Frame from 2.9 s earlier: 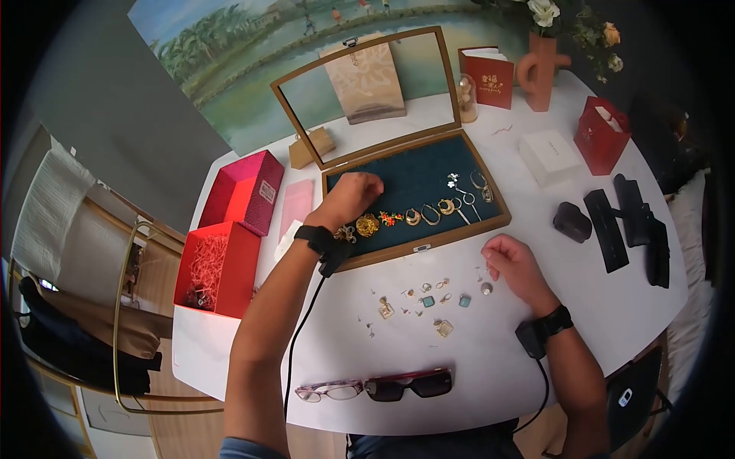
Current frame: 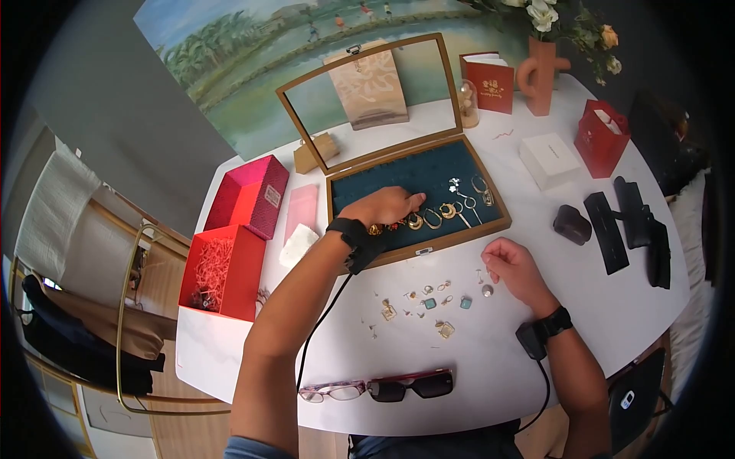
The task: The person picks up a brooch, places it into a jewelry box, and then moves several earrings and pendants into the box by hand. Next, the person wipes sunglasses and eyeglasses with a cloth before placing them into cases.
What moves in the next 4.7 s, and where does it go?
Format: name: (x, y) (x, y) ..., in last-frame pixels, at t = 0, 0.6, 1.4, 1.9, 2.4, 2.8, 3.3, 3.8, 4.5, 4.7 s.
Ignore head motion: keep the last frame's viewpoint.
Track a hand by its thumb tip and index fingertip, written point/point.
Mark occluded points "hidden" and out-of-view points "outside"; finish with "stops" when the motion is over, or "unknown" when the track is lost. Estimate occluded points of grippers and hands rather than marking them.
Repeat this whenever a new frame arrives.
tiny silver stud earring: (377, 295) (377, 295) (377, 295) (377, 295) (377, 295) (377, 295) hidden hidden (381, 196) (381, 197)
left hand: (426, 195)/(410, 214) (448, 189)/(432, 208) (423, 192)/(407, 214) (393, 199)/(378, 221) (391, 199)/(379, 222) (389, 198)/(383, 210) (373, 300)/(372, 296) (377, 294)/(375, 291) (381, 204)/(383, 201) (379, 204)/(383, 202)

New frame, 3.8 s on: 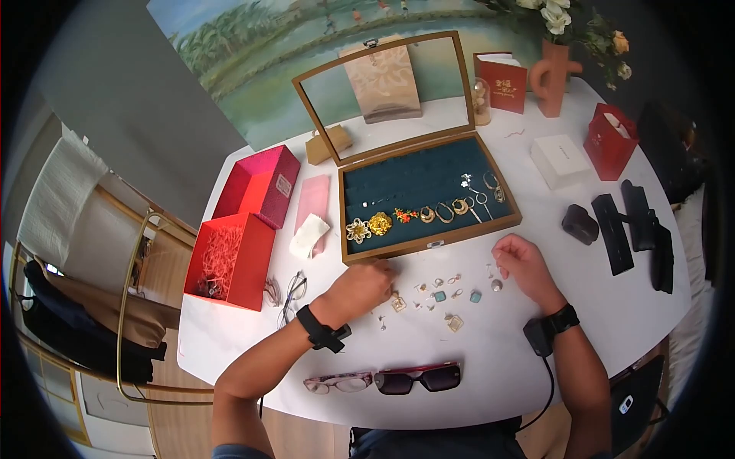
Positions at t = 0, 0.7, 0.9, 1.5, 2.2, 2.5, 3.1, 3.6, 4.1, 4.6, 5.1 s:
gold square pendant earring: (397, 302) (397, 302) (397, 302) (397, 302) (394, 282) (402, 227) (405, 191) (404, 204) stops
left hand: (388, 285)/(386, 282) (394, 196)/(396, 194) (392, 197)/(395, 194) (381, 269)/(386, 261) (384, 284)/(386, 281) (393, 227)/(395, 224) (400, 189)/(399, 189) (402, 197)/(403, 196) (400, 191)/(401, 190) (385, 211)/(391, 203) (367, 318)/(369, 311)

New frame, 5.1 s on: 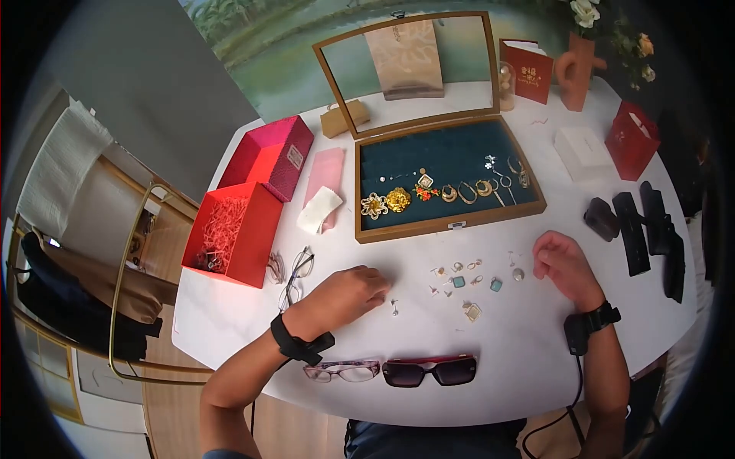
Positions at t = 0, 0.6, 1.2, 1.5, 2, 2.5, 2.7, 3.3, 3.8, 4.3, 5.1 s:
left hand: (379, 301)/(381, 293) (379, 291)/(382, 289) (383, 274)/(383, 270) (414, 190)/(419, 184) (427, 166)/(435, 158) (430, 163)/(436, 158) (423, 160)/(430, 154) (392, 311)/(398, 304) (399, 310)/(403, 305) (433, 181)/(435, 180) (436, 169)/(438, 170)

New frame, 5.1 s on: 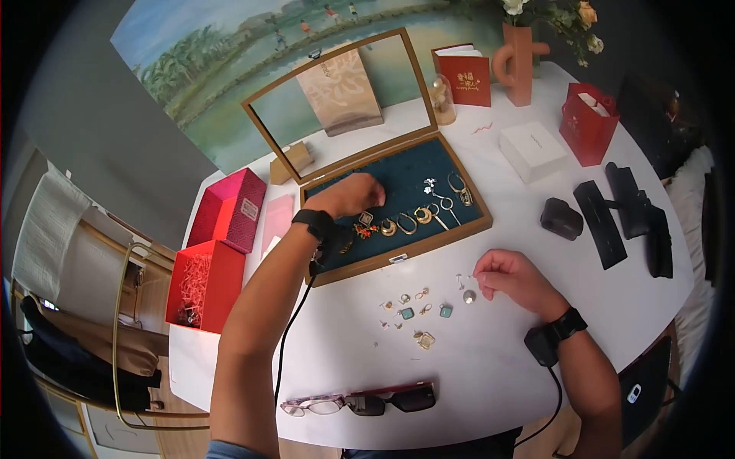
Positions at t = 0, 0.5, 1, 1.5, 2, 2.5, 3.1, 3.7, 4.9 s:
small pearl stud earring: hidden (377, 193) (369, 208) (369, 208) (369, 208) (369, 208) (369, 208) (369, 208) hidden
small crystal stud earring: (376, 343) (376, 343) (376, 343) (359, 354) (359, 309) hidden hidden (380, 205) hidden
left hand: (375, 204)/(378, 204) (369, 198)/(375, 192) (352, 322)/(359, 315) (363, 352)/(367, 346) (358, 310)/(363, 304) (378, 198)/(376, 193) (379, 199)/(378, 197) (340, 396)/(340, 359) (280, 312)/(285, 310)
right hand: (480, 278)/(477, 279) (481, 278)/(476, 279) (479, 280)/(477, 281) (480, 280)/(479, 282) (479, 281)/(476, 281) (481, 279)/(478, 279) (480, 279)/(477, 281) (477, 283)/(474, 283) (383, 245)/(383, 240)

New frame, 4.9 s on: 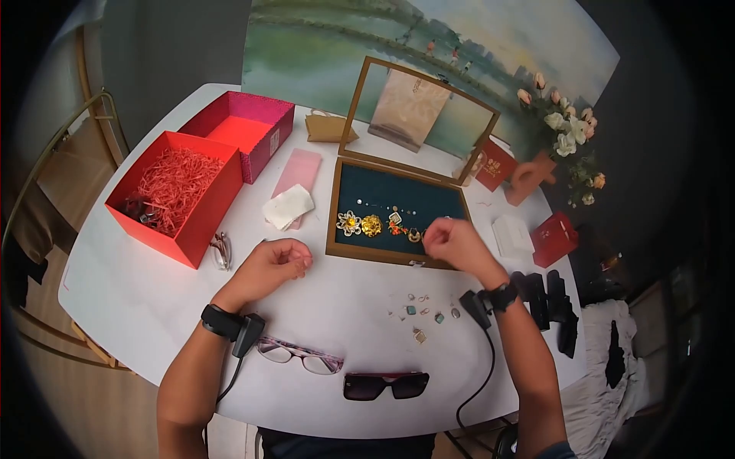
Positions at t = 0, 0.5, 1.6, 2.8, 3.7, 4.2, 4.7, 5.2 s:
round white stud earring: (426, 239) (422, 208) (419, 215) stops
right hand: (429, 247)/(430, 244) (423, 211)/(422, 206) (405, 263)/(398, 253) (397, 297)/(392, 288) (395, 298)/(389, 285) (392, 302)/(391, 288) (391, 302)/(389, 289) (388, 303)/(385, 291)

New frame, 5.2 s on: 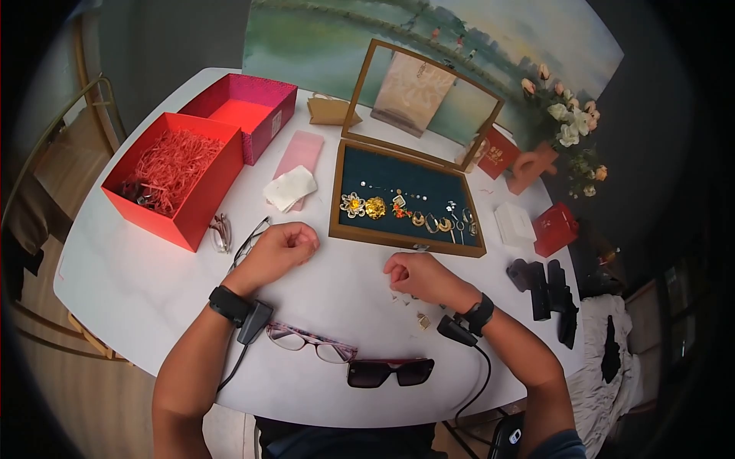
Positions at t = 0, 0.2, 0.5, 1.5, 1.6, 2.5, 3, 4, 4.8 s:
small metal earring: hidden hidden (390, 271) (436, 193) (434, 193) (431, 197) stops
tiny gold earring: (394, 297) (394, 297) (394, 297) (394, 297) (394, 297) (394, 297) (392, 296) (437, 199) (436, 202)
right hand: (393, 287)/(390, 274) (394, 284)/(391, 271) (395, 283)/(392, 273) (437, 200)/(436, 191) (435, 199)/(434, 191) (432, 222)/(427, 214) (397, 297)/(398, 295) (438, 201)/(438, 201) (414, 306)/(411, 298)

